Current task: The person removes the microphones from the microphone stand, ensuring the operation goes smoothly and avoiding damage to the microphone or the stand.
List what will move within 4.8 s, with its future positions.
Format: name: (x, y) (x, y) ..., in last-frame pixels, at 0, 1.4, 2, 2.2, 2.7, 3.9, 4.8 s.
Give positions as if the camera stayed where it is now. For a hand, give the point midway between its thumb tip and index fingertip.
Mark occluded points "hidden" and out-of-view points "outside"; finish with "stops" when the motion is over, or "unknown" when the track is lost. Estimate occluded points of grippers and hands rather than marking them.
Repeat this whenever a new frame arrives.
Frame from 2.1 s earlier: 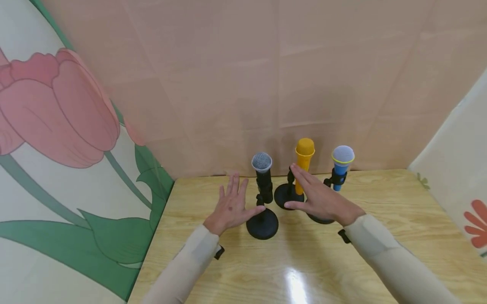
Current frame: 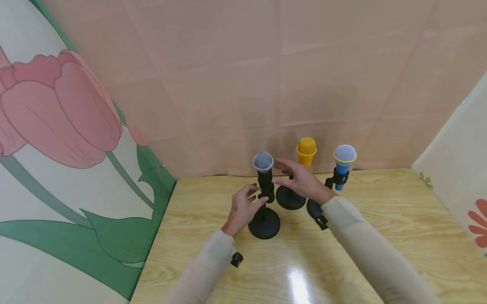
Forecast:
right hand: (281, 170) (275, 172) (273, 173) (273, 173) (272, 173) (271, 168) (271, 167)

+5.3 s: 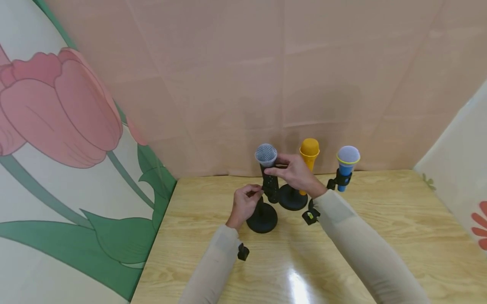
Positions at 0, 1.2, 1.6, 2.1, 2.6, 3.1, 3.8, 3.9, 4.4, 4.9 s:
black microphone with silver mesh head: (270, 173) (269, 170) (269, 169) (269, 168) (269, 166) (268, 166) (267, 164) (267, 163) stops
right hand: (274, 165) (274, 161) (274, 159) (274, 158) (273, 156) (272, 154) (272, 152) (272, 151) (271, 149) (272, 147)

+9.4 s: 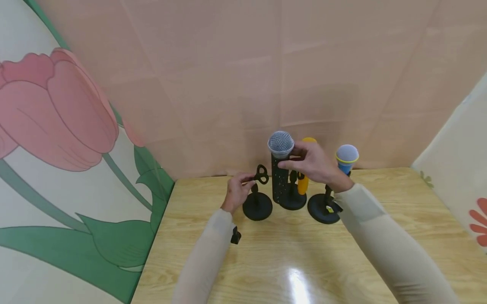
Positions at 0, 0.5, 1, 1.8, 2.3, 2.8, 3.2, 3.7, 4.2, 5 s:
black microphone with silver mesh head: hidden (279, 175) (279, 182) (278, 190) (280, 193) (281, 195) (281, 197) (279, 202) (276, 207) (273, 212)
black round-base microphone stand: hidden (255, 191) (254, 188) (252, 185) (250, 183) (247, 181) (245, 179) (245, 178) stops

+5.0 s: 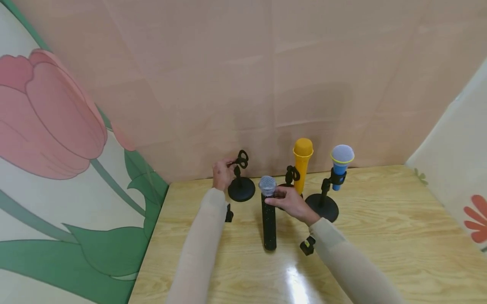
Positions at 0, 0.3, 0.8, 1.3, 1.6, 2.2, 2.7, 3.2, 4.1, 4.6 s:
black microphone with silver mesh head: (269, 215) (268, 215) (267, 215) (264, 220) (261, 220) (258, 226) (258, 228) (256, 230) stops
right hand: (275, 197) (274, 197) (275, 195) (274, 200) (270, 201) (267, 207) (266, 211) (264, 213) stops

